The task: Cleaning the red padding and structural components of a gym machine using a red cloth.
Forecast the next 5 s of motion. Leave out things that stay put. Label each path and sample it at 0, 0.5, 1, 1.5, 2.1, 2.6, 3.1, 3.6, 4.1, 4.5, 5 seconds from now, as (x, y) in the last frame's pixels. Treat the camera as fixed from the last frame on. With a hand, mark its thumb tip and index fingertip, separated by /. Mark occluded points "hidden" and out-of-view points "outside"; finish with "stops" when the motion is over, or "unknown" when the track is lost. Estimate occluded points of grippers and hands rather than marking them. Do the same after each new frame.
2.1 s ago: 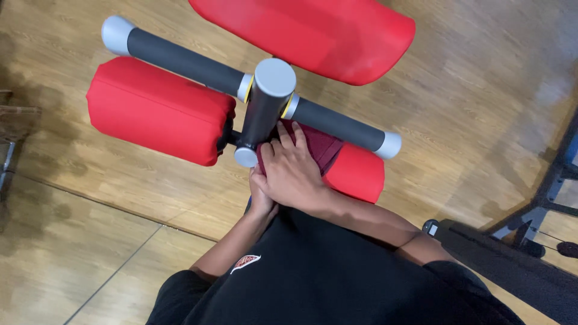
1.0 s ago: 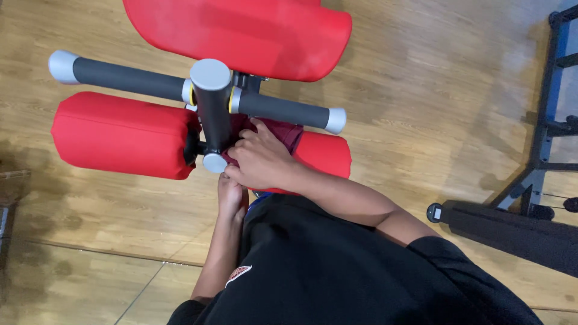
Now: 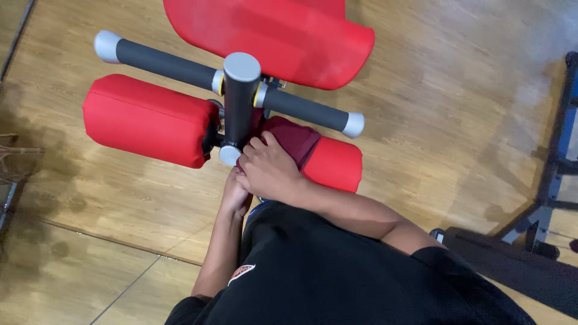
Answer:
dark red cloth: (287, 142) (286, 139) (286, 135) (286, 136) (282, 140) (307, 162) (288, 162) (297, 155) (410, 169) (316, 167) (329, 172)
left hand: (238, 164)/(248, 166) (236, 154)/(246, 157) (235, 150)/(245, 154) (230, 155)/(242, 160) (256, 136)/(267, 143) (251, 143)/(263, 150) (254, 146)/(264, 152) (257, 165)/(260, 158) (261, 165)/(265, 158) (258, 161)/(263, 156) (259, 160)/(266, 156)
right hand: (238, 175)/(248, 164) (238, 173)/(247, 166) (243, 161)/(250, 156) (247, 161)/(252, 154) (239, 172)/(246, 165) (341, 164)/(323, 170) (277, 199)/(267, 182) (298, 161)/(292, 154) (372, 172)/(372, 158) (287, 168)/(280, 149) (318, 164)/(321, 153)

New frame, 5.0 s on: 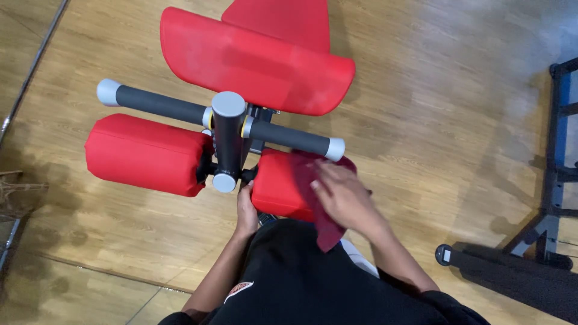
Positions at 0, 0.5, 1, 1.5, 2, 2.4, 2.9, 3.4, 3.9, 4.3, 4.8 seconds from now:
dark red cloth: (322, 190) (360, 181) (343, 193) (347, 187) (352, 188) (348, 188) (357, 187) (356, 194) (350, 196) (354, 206) (353, 209)
left hand: (256, 182)/(262, 178) (253, 172)/(256, 168) (308, 201)/(300, 180) (315, 183)/(307, 173) (305, 185)/(304, 173) (300, 185)/(303, 173) (302, 182)/(305, 173) (304, 177)/(306, 169) stops
right hand: (310, 182)/(313, 172) (344, 172)/(338, 174) (351, 182)/(347, 180) (355, 182)/(343, 171) (358, 182)/(351, 181) (356, 189)/(355, 190) (357, 193)/(351, 195) (359, 199)/(349, 202) (365, 193)/(354, 200) (364, 202)/(358, 207) (359, 200)/(350, 211)

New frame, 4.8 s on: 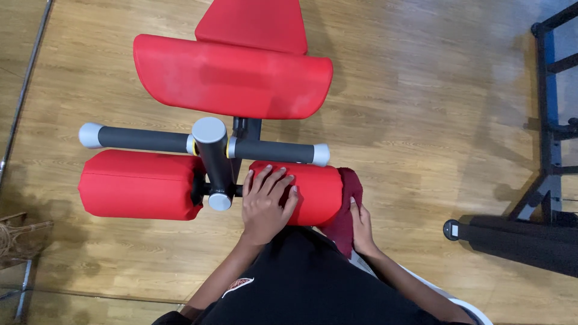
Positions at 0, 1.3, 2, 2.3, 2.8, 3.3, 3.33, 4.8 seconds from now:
dark red cloth: (347, 208) (348, 207) (349, 213) (349, 219) (347, 223) (352, 225) (352, 224) (339, 215)
right hand: (351, 198)/(345, 209) (343, 197)/(339, 191) (339, 195)/(342, 202) (344, 184)/(342, 185) (341, 204)/(338, 191) (342, 196)/(337, 190) (342, 198)/(338, 191) (338, 203)/(338, 190)

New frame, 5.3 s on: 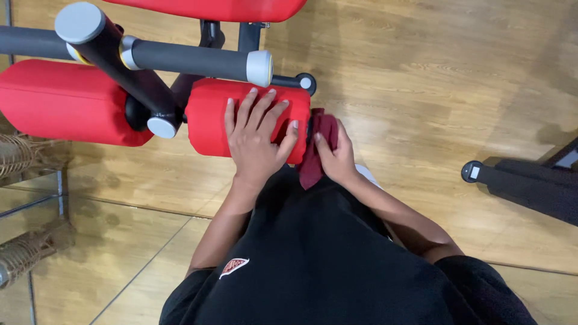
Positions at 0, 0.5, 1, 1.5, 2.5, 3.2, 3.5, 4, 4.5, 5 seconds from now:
dark red cloth: (319, 144) (321, 154) (315, 151) (329, 150) (321, 155) (317, 137) (325, 133) stops
left hand: (295, 121)/(287, 103) (295, 123)/(287, 107) (294, 124)/(287, 107) (294, 123)/(286, 108) (295, 128)/(288, 112) (296, 132)/(288, 114) (294, 132)/(287, 115) (294, 132)/(286, 115) (295, 136)/(286, 117) (296, 137)/(288, 118)
right hand: (318, 133)/(318, 122) (316, 142)/(321, 124) (317, 136)/(318, 121) (326, 133)/(319, 117) (314, 133)/(316, 125) (317, 138)/(322, 113) (326, 121)/(327, 108) (317, 127)/(322, 126) (313, 134)/(318, 118) (318, 135)/(322, 113)

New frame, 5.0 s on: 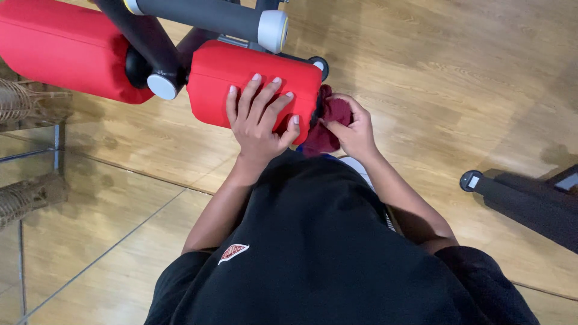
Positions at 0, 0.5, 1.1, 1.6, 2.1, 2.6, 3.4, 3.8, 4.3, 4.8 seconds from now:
dark red cloth: (329, 119) (330, 127) (329, 106) (326, 127) (322, 131) (320, 132) (329, 107) (326, 111) (327, 95) (280, 43)
left hand: (299, 116)/(293, 95) (297, 116)/(291, 94) (297, 115)/(292, 95) (298, 115)/(291, 94) (298, 117)/(291, 97) (298, 120)/(291, 99) (297, 109)/(293, 87) (306, 107)/(300, 75) (273, 121)/(280, 100) (253, 124)/(258, 82)
right hand: (321, 119)/(329, 96) (325, 111)/(328, 103) (321, 121)/(323, 108) (322, 121)/(326, 96) (337, 119)/(335, 96) (322, 120)/(326, 102) (338, 95)/(346, 75) (333, 87)/(337, 71) (346, 99)/(353, 78) (293, 52)/(312, 19)

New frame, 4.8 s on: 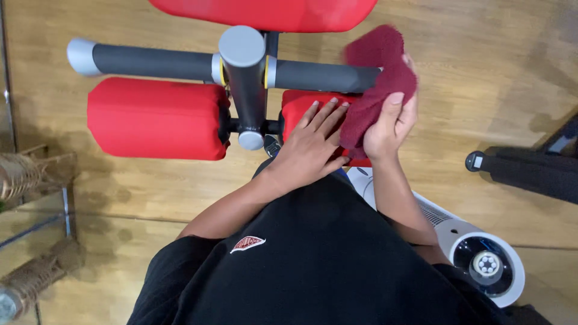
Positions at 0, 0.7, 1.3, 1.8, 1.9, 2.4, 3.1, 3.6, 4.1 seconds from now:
dark red cloth: (379, 86) (381, 100) (375, 98) (372, 94) stops
left hand: (348, 157)/(354, 120) (338, 141)/(341, 107) (335, 136)/(339, 104) (343, 119)/(322, 119) (342, 118)/(322, 120) (335, 118)/(324, 117) (331, 118)/(322, 115) (331, 118)/(320, 117) (332, 116)/(325, 111)
right hand: (400, 93)/(408, 63) (386, 99)/(421, 82) (384, 99)/(415, 74) (385, 98)/(414, 72) (382, 99)/(412, 73) (381, 100)/(408, 71) stops

